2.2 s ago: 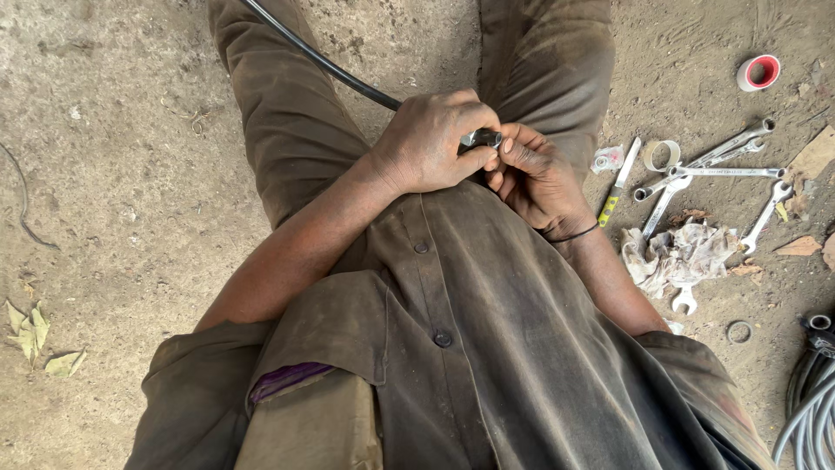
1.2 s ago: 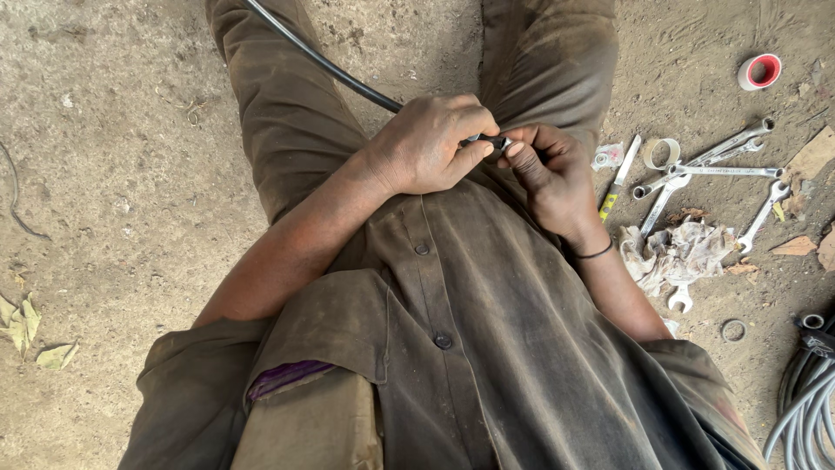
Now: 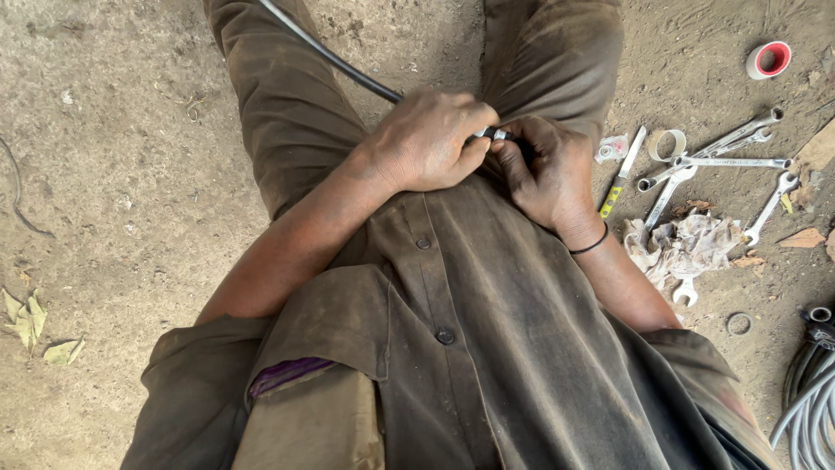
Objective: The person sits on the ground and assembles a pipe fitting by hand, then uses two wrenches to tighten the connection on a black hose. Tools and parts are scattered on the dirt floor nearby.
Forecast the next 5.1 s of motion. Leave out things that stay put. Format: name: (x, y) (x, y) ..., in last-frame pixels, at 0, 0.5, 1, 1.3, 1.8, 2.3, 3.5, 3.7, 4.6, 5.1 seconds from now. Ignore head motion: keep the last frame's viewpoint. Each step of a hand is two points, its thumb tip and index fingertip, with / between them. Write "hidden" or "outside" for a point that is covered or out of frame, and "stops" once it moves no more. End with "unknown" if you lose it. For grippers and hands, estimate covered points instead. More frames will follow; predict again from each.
black hose: (335, 61) (322, 58) (322, 59) (326, 62) (347, 67) (352, 75) (341, 57) (326, 49) (316, 12) (315, 19)
silver hex nut: (479, 132) (477, 123) (477, 125) hidden hidden hidden (499, 122) (482, 98) (454, 79) (458, 92)
small silver ferrule ring: (500, 134) (499, 127) (498, 128) (498, 133) (499, 161) (495, 181) (510, 122) (497, 100) (470, 81) (471, 93)
brass tube insert: hidden (553, 155) (525, 131) (512, 137) (514, 165) (509, 183) (538, 123) (525, 95) (502, 83) (507, 100)
large open-ended wrench: (656, 211) (656, 211) (656, 211) (656, 211) (656, 211) (656, 211) (656, 211) (656, 211) (640, 228) (534, 122)
left hand: (485, 138)/(480, 128) (484, 125)/(476, 123) (481, 130)/(469, 128) (485, 131)/(473, 129) (487, 157)/(466, 157) (482, 173)/(464, 170) (498, 131)/(501, 109) (490, 113)/(489, 77) (475, 71)/(436, 82) (470, 66)/(444, 81)
right hand: (500, 141)/(505, 133) (554, 151)/(550, 134) (527, 139)/(517, 123) (516, 147)/(513, 133) (525, 160)/(526, 163) (517, 182)/(517, 180) (530, 158)/(528, 148) (603, 131)/(604, 131) (620, 239)/(615, 250) (528, 156)/(541, 158)

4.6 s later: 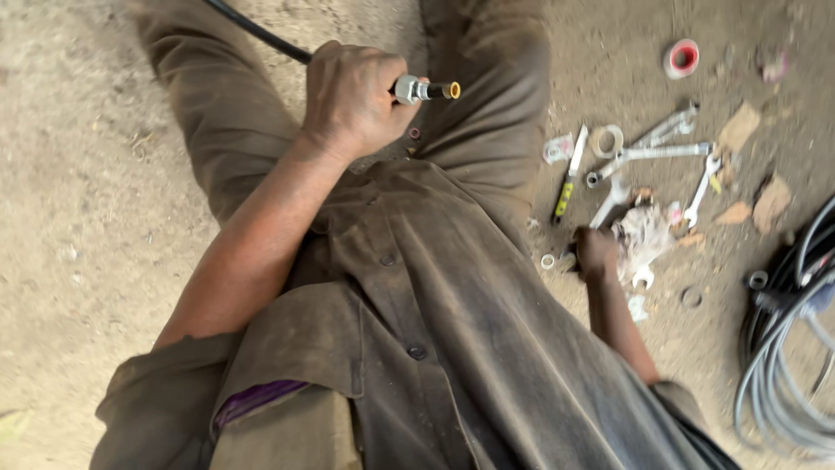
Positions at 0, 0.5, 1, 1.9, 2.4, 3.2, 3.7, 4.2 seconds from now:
black hose: (264, 34) (264, 41) (279, 29) (281, 28) (279, 37) (275, 44) (258, 62) (261, 62)
silver hex nut: (406, 90) (410, 101) (430, 104) (422, 96) (426, 98) (426, 100) (435, 77) (430, 83)
small silver ferrule ring: (421, 90) (423, 102) (443, 106) (434, 97) (435, 99) (437, 101) (449, 72) (446, 78)
brass tube insert: (451, 90) (458, 106) (477, 109) (462, 100) (461, 102) (467, 100) (482, 61) (477, 70)
large open-ended wrench: (599, 219) (485, 125) (485, 117) (495, 126) (502, 134) (596, 77) (556, 103) (510, 118)
left hand: (425, 81)/(389, 94) (420, 76)/(396, 92) (427, 85)/(416, 89) (418, 82)/(414, 96) (413, 86)/(410, 97) (416, 79)/(400, 99) (420, 80)/(402, 79) (408, 79)/(398, 81)
right hand: (582, 231)/(579, 243) (484, 158)/(497, 158) (499, 175)/(506, 156) (494, 170)/(495, 162) (505, 184)/(512, 172) (532, 135)/(548, 118) (504, 148)/(517, 144) (484, 160)/(493, 151)

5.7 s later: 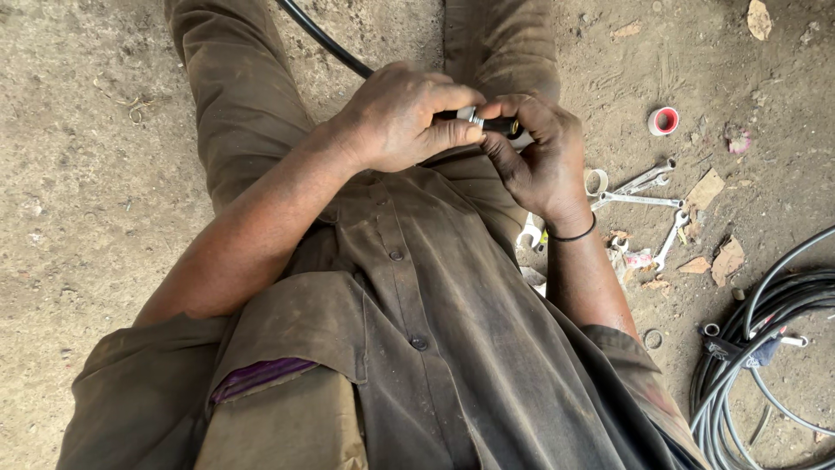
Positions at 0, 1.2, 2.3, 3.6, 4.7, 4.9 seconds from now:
black hose: (322, 39) (332, 48) hidden (269, 83) (272, 96) (273, 97)
silver hex nut: (466, 116) (491, 124) (469, 56) (428, 148) (426, 156) (428, 159)
small silver ferrule ring: (478, 120) (514, 127) (476, 51) (441, 148) hidden hidden
brass tube insert: (514, 128) (529, 131) (484, 46) (449, 147) hidden hidden
threaded steel adapter fitting: hidden hidden hidden (468, 142) (446, 160) (445, 161)
left hand: (482, 140)/(475, 108) (498, 146)/(491, 112) (469, 110)/(468, 93) (429, 162)/(424, 137) (427, 176)/(417, 152) (430, 176)/(423, 151)
right hand: (480, 126)/(490, 107) (512, 129)/(523, 124) (588, 361)/(593, 367) (468, 150)/(463, 128) (447, 169)/(443, 146) (447, 166)/(443, 146)

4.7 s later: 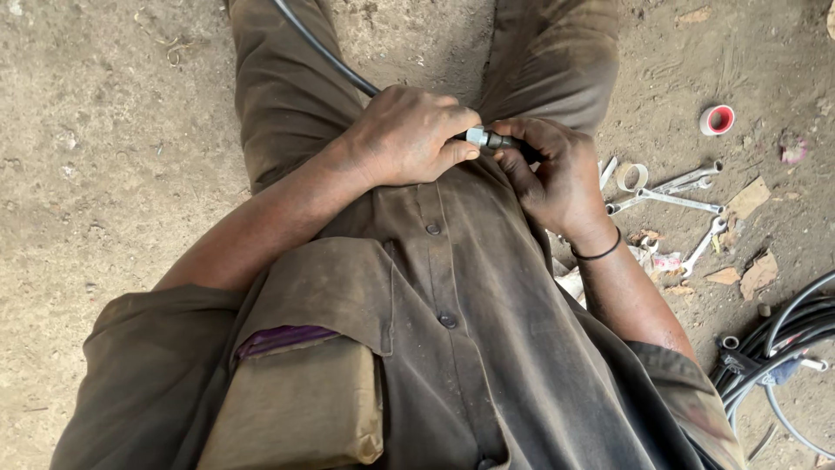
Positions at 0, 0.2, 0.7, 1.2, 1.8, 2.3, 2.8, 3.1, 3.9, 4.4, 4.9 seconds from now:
black hose: (326, 54) (327, 54) (329, 55) (341, 61) (345, 66) (355, 65) (355, 61) (354, 61) (346, 67) (348, 64) (354, 64)
silver hex nut: (476, 136) (479, 139) (476, 140) (483, 146) (485, 137) (496, 137) (499, 135) (496, 139) (482, 127) stops
threaded steel adapter fitting: (500, 141) (499, 142) (493, 145) (507, 152) (509, 140) (517, 142) (523, 138) (517, 142) (502, 132) stops
left hand: (475, 156)/(467, 130) (479, 157)/(474, 130) (477, 158)/(470, 136) (482, 165)/(479, 140) (487, 158)/(479, 133) (492, 154)/(490, 130) (497, 152)/(503, 121) (489, 150)/(496, 126) (475, 137)/(478, 104) (469, 142)/(470, 100) (471, 142)/(470, 105)
right hand: (499, 151)/(499, 126) (500, 148)/(499, 126) (495, 148)/(491, 129) (497, 156)/(502, 137) (495, 142)/(503, 130) (502, 146)/(513, 128) (505, 142)/(512, 123) (500, 146)/(508, 126) (488, 139)/(489, 125) stops

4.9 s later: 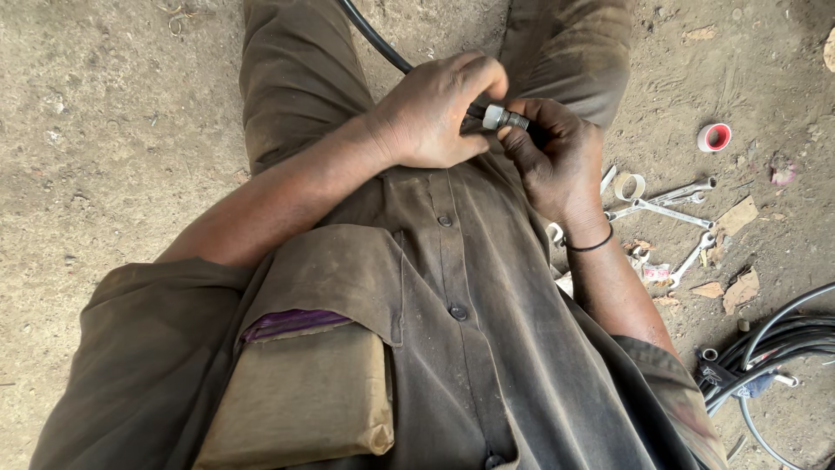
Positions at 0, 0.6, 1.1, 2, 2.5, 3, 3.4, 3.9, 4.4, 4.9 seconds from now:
black hose: (373, 38) (380, 40) (395, 32) (393, 30) (389, 23) (403, 25) (397, 10) outside outside outside
silver hex nut: (493, 117) (500, 119) (513, 112) (517, 107) (530, 107) (534, 112) (528, 92) (498, 90) (538, 70) (539, 55)
large open-ended wrench: (555, 232) (555, 232) (555, 232) (555, 232) (555, 232) (555, 232) (555, 232) (568, 187) (580, 145) (591, 108)
threaded steel adapter fitting: (517, 121) (523, 123) (536, 118) (530, 108) (553, 109) (556, 117) (557, 97) (521, 102) (566, 76) (568, 57)
left hand: (487, 133)/(491, 94) (499, 137)/(507, 87) (507, 130)/(510, 103) (514, 127)/(505, 100) (505, 134)/(500, 93) (529, 135)/(525, 102) (531, 126)/(522, 82) (516, 115)/(480, 94) (542, 93)/(533, 62) (535, 77)/(514, 53)
right hand: (500, 128)/(505, 117) (504, 130)/(516, 106) (524, 115)/(537, 134) (536, 99)/(533, 126) (546, 103)/(550, 114) (546, 108)/(558, 122) (548, 105)/(544, 121) (570, 201)/(567, 205) (562, 190)/(567, 192) (579, 137)/(575, 120)

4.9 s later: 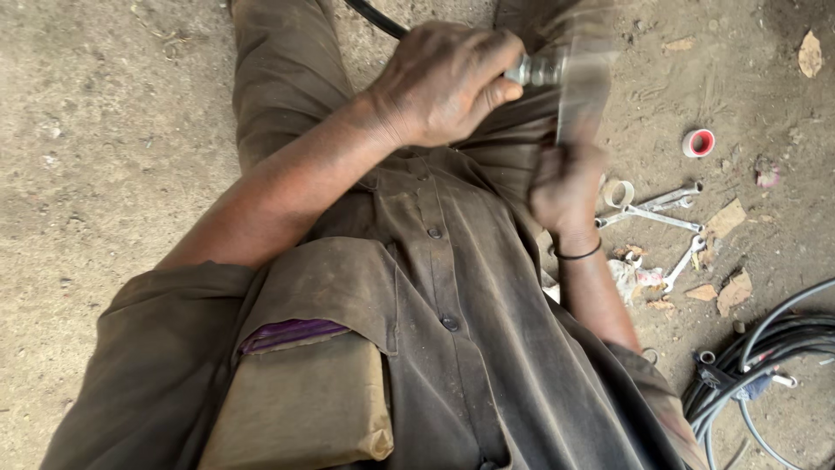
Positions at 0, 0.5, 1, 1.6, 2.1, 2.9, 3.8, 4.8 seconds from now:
black hose: (378, 20) (368, 26) (369, 28) (386, 20) (388, 28) outside hidden hidden
silver hex nut: (518, 69) (510, 83) (504, 88) (515, 88) (516, 94) (507, 59) (496, 38) hidden
large open-ended wrench: (571, 117) (611, 118) (555, 115) (593, 165) hidden hidden (536, 187) (536, 187)
threaded steel adapter fitting: (545, 70) (537, 85) (529, 92) (541, 93) (539, 98) (526, 68) (511, 42) hidden
left hand: (515, 90)/(494, 68) (517, 102)/(493, 79) (511, 102)/(490, 83) (509, 105)/(516, 75) (510, 106)/(502, 88) (499, 83)/(486, 63) (477, 66)/(476, 42) unknown
right hand: (563, 145)/(557, 129) (563, 127)/(554, 126) (551, 139)/(544, 129) (574, 180)/(572, 186) (549, 119)/(553, 107) (560, 109)/(563, 119) (495, 308)/(496, 311) (658, 283)/(657, 283)

